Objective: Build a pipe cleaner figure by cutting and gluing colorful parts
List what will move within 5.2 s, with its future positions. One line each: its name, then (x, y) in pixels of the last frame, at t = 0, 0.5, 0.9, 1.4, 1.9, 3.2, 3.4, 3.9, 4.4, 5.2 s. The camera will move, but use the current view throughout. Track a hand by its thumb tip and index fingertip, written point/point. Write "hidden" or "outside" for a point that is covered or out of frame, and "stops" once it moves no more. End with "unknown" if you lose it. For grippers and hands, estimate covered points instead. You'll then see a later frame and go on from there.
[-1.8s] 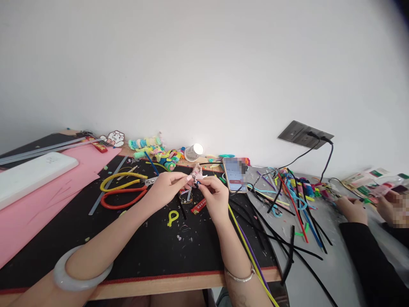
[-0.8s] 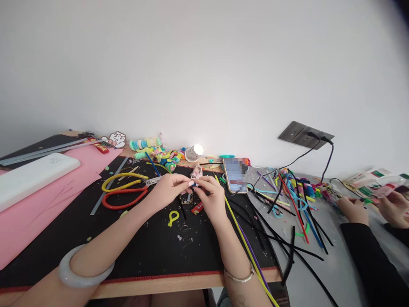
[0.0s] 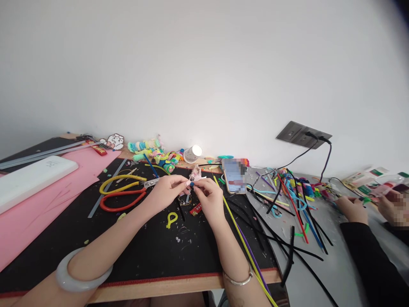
left hand: (191, 183)/(193, 186) (190, 184)/(190, 189) (192, 184)/(193, 188) (191, 182)/(194, 185) (193, 182)/(195, 185) (192, 183)/(193, 185) (192, 183)/(192, 186) (192, 180)/(197, 185) (184, 172)/(187, 176) (173, 161)/(160, 151)

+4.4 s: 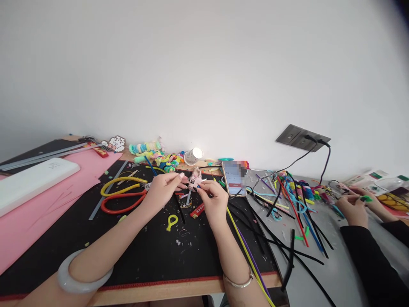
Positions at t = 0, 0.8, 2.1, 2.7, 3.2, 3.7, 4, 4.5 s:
multicolored pipe cleaner figure: (167, 162) (166, 162) (183, 191) (184, 195) stops
left hand: (184, 174)/(187, 179) (174, 163)/(161, 154) (183, 201)/(182, 177) (184, 205)/(185, 178) stops
right hand: (200, 187)/(198, 189) (202, 187)/(198, 186) (205, 184)/(205, 180) (203, 187)/(202, 183) stops

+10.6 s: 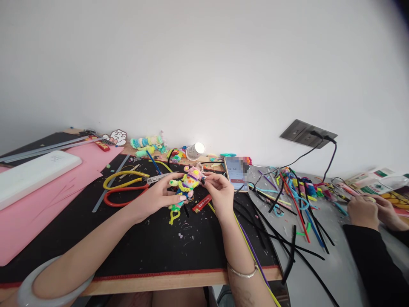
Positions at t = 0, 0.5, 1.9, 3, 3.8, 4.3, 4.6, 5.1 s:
small purple pipe cleaner piece: (203, 179) (204, 177) (204, 178) (205, 177) (203, 180) (199, 182) (197, 183) (188, 186)
multicolored pipe cleaner figure: (187, 183) (187, 184) (188, 183) (187, 183) (187, 183) (185, 185) (179, 192) (179, 203)
left hand: (185, 194)/(184, 175) (186, 194)/(185, 175) (185, 194)/(185, 175) (185, 193)/(185, 175) (185, 193)/(185, 175) (183, 190)/(188, 181) (172, 176)/(185, 182) (185, 188)/(187, 180)
right hand: (205, 182)/(207, 180) (206, 179)/(208, 174) (205, 180)/(207, 177) (208, 179)/(206, 176) (205, 181)/(206, 179) (202, 184)/(203, 182) (198, 186)/(199, 183) (192, 189)/(190, 186)

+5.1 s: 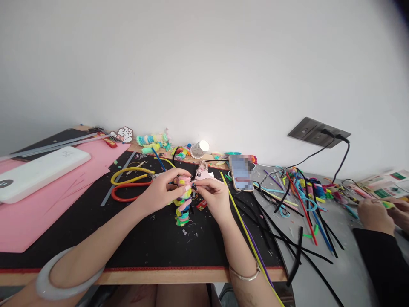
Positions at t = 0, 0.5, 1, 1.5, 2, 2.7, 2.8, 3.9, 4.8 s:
multicolored pipe cleaner figure: (183, 200) (182, 208) stops
left hand: (190, 185)/(191, 178) (188, 186)/(186, 191) stops
right hand: (196, 187)/(194, 184) (195, 188)/(190, 184) (195, 187)/(188, 183) (194, 188)/(187, 186) (193, 188)/(188, 186) (197, 186)/(197, 194) (196, 187)/(196, 195) (194, 189)/(197, 197) (194, 188)/(193, 197)

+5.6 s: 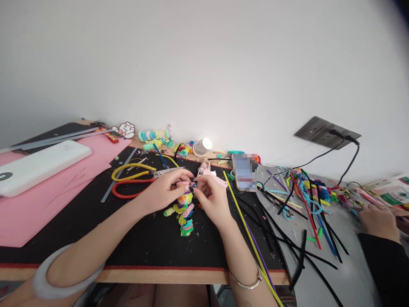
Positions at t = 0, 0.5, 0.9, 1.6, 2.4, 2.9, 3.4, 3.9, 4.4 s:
multicolored pipe cleaner figure: (184, 207) (184, 207) (184, 206) (184, 208) (183, 205) (183, 206) (178, 198) stops
pink hot glue gun: (206, 171) (206, 171) (206, 171) (206, 171) (206, 171) (206, 174) (208, 180) stops
left hand: (188, 186)/(194, 177) (188, 186)/(193, 179) (190, 185)/(192, 185) (186, 187)/(192, 187) (187, 181)/(188, 186) (187, 182)/(184, 189) (181, 178)/(178, 183) stops
right hand: (196, 188)/(195, 183) (199, 186)/(194, 183) (204, 185)/(197, 180) (200, 187)/(197, 192) (202, 188)/(195, 187) (213, 183)/(213, 170) (204, 187)/(203, 178) (203, 187)/(201, 180) (203, 187)/(202, 182)

